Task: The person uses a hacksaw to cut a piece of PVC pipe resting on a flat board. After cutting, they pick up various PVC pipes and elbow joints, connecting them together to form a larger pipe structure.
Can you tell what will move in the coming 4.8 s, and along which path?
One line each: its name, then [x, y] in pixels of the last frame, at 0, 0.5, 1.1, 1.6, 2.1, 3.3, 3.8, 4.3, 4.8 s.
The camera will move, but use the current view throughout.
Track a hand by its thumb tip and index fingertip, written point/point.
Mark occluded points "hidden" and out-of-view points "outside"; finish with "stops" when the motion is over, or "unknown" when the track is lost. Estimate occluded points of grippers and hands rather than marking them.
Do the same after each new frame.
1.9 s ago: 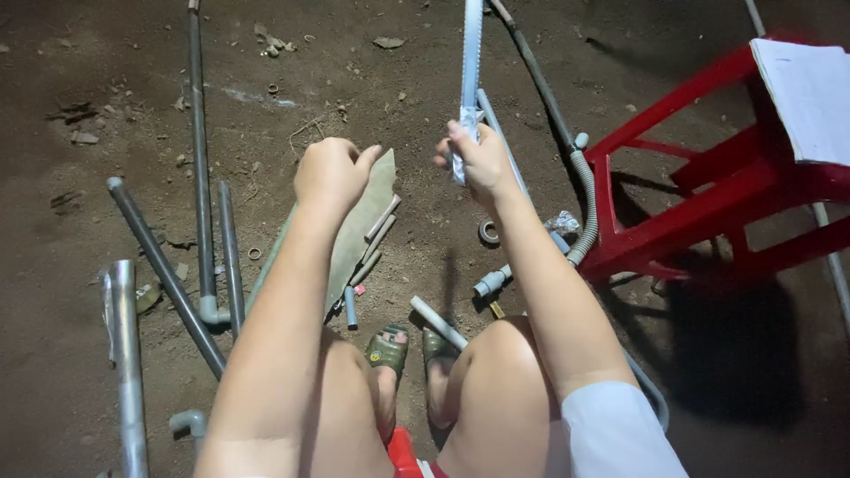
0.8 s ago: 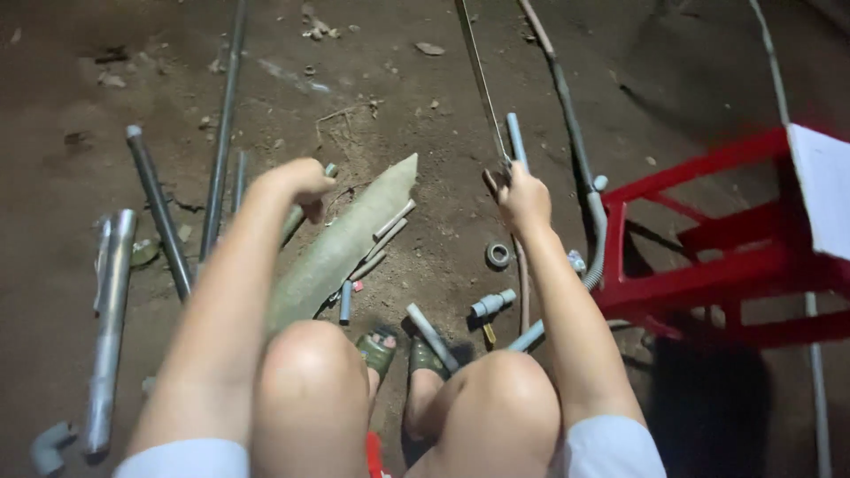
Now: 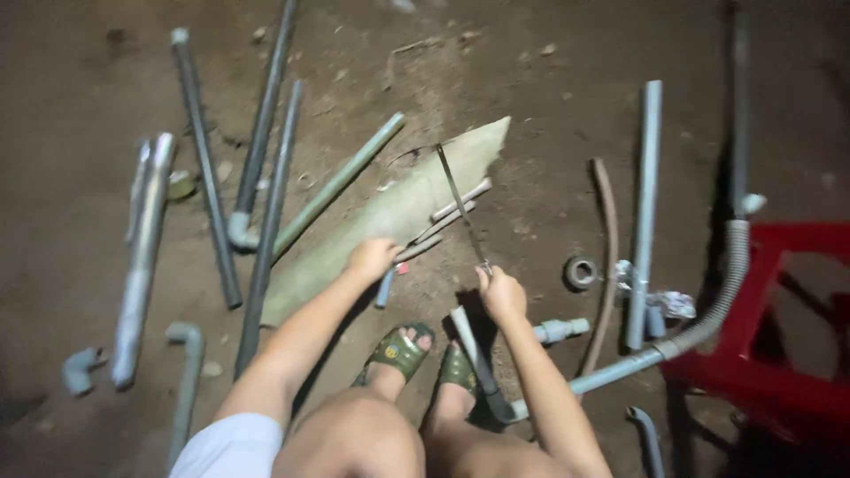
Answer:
hacksaw blade: [462, 210] [494, 201] [496, 201] [500, 205] [515, 209] [464, 167] [449, 173] [449, 168] [443, 179]
dirty green PVC pipe: [332, 190] [332, 190] [332, 190] [327, 182] [343, 178] [349, 243] [353, 249] [355, 248] [345, 250]
pointed pale green flat board: [379, 222] [389, 217] [385, 212] [393, 208] stops
left hand: [399, 249]/[395, 252] [419, 236]/[407, 221] [429, 210]/[425, 208] [330, 193]/[314, 166] [331, 209]/[316, 185] [348, 262]/[342, 235] [390, 233]/[378, 219] [393, 233]/[385, 212] [388, 236]/[381, 209]
right hand: [477, 271]/[489, 280] [497, 267]/[502, 276] [499, 270]/[504, 279] [495, 273]/[499, 282] [501, 275]/[506, 285] [472, 236]/[478, 243] [468, 237]/[476, 241] [464, 235]/[473, 240] [471, 239]/[480, 242]

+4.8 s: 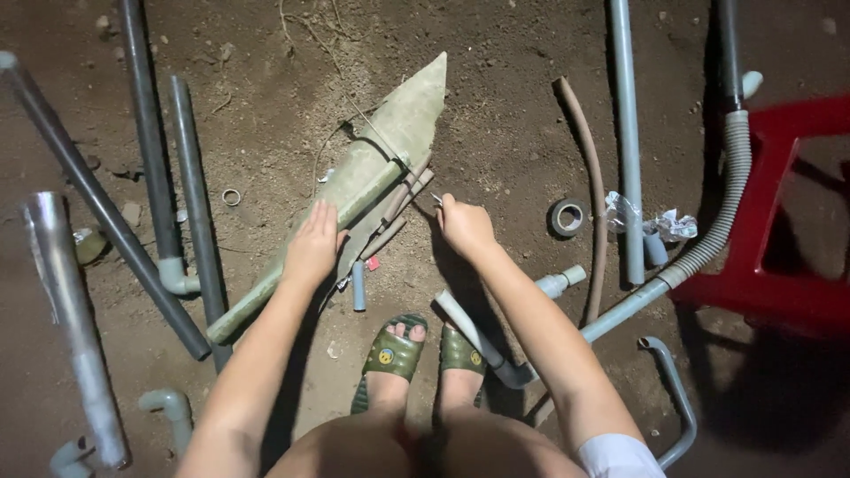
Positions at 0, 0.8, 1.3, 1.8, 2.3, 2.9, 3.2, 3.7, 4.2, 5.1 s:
hacksaw blade: [393, 151] [414, 176] [431, 198] [417, 182] [378, 169] [377, 138] [381, 140] [388, 152] [398, 160] [381, 146]
right hand: [440, 212]/[450, 212] [462, 237]/[473, 236] [472, 262]/[481, 260] [455, 248]/[462, 246] [420, 221]/[430, 220] [413, 204]/[424, 206] [421, 209]/[431, 211] [428, 217]/[436, 216] [441, 220]/[450, 219] [422, 209]/[430, 211]

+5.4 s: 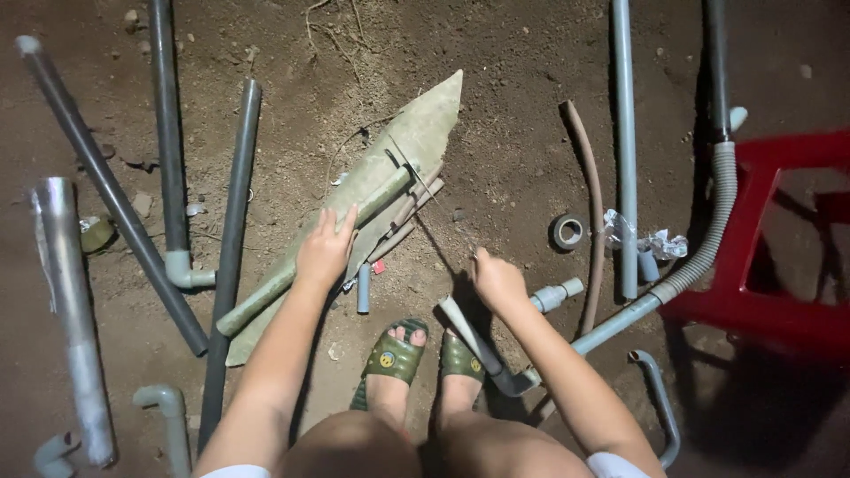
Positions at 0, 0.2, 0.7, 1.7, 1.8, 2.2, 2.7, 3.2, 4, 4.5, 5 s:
hacksaw blade: [430, 194] [439, 201] [415, 174] [438, 198] [447, 209] [400, 161] [432, 193] [437, 194] [440, 202] [415, 171] [407, 165]
right hand: [474, 266]/[483, 265] [483, 269]/[490, 267] [454, 232]/[461, 234] [483, 267]/[489, 265] [492, 279]/[501, 278] [437, 215]/[443, 217] [483, 260]/[487, 257] [481, 260]/[488, 257] [490, 269]/[494, 267] [454, 228]/[460, 228] [451, 221]/[454, 223]

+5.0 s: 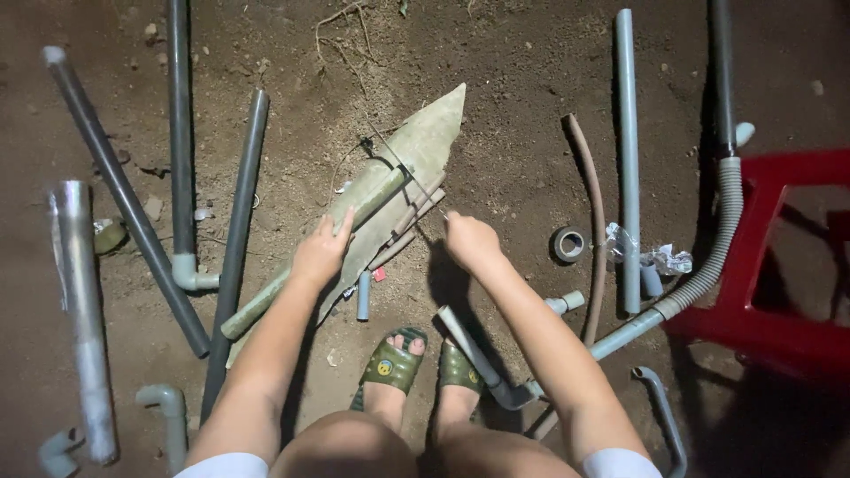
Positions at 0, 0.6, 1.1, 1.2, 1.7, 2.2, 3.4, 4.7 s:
hacksaw blade: [408, 173] [423, 200] [425, 199] [432, 202] [446, 207] [434, 196] [401, 162] [454, 215]
left hand: [352, 239]/[351, 212] [349, 230]/[344, 203] [341, 231]/[338, 206] [347, 233]/[344, 208] [355, 236]/[348, 216] [367, 217]/[348, 182] [372, 225]/[354, 201] [374, 226]/[358, 201]
right hand: [451, 228]/[454, 230] [465, 258]/[472, 258] [480, 263]/[488, 264] [485, 267]/[492, 267] [493, 273]/[501, 273] [479, 262]/[485, 266] [448, 213]/[453, 211] [500, 279]/[507, 277]

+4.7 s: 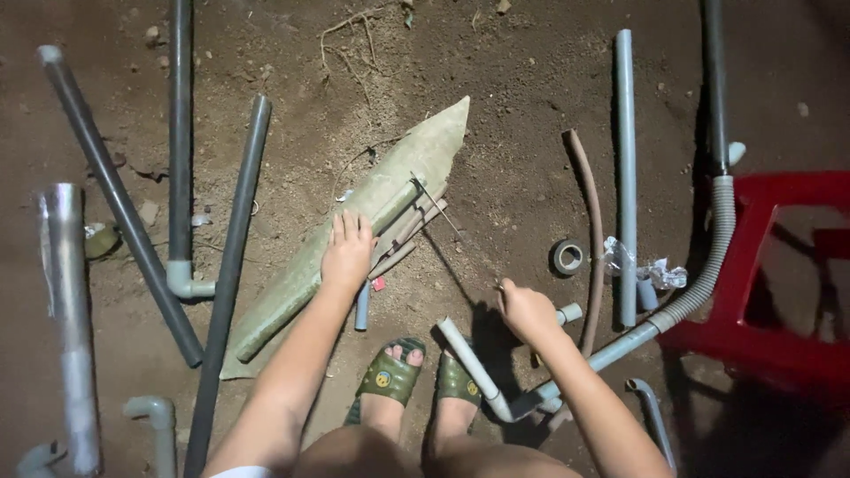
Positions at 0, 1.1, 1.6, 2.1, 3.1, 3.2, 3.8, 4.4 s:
hacksaw blade: [457, 231] [420, 187] [424, 192] [458, 229] [423, 184] [441, 204] [421, 187] [412, 177]
right hand: [501, 296]/[508, 294] [459, 243]/[465, 243] [468, 257]/[474, 255] [502, 292]/[507, 294] [462, 236]/[466, 238] [487, 262]/[491, 263] [466, 252]/[471, 251] [453, 232]/[459, 235]

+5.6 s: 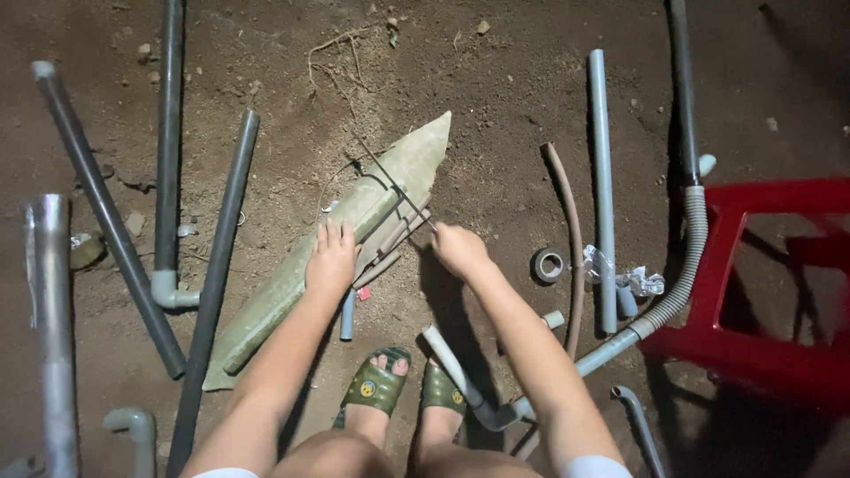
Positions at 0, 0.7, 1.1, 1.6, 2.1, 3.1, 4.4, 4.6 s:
hacksaw blade: [394, 185] [398, 188] [444, 233] [422, 211] [397, 186] [442, 228] [401, 191] [394, 183]
right hand: [432, 237]/[439, 239] [434, 236]/[441, 238] [492, 292]/[499, 296] [468, 265]/[474, 269] [444, 238]/[449, 239] [489, 287]/[496, 288] [443, 238]/[448, 239] [437, 229]/[444, 231]

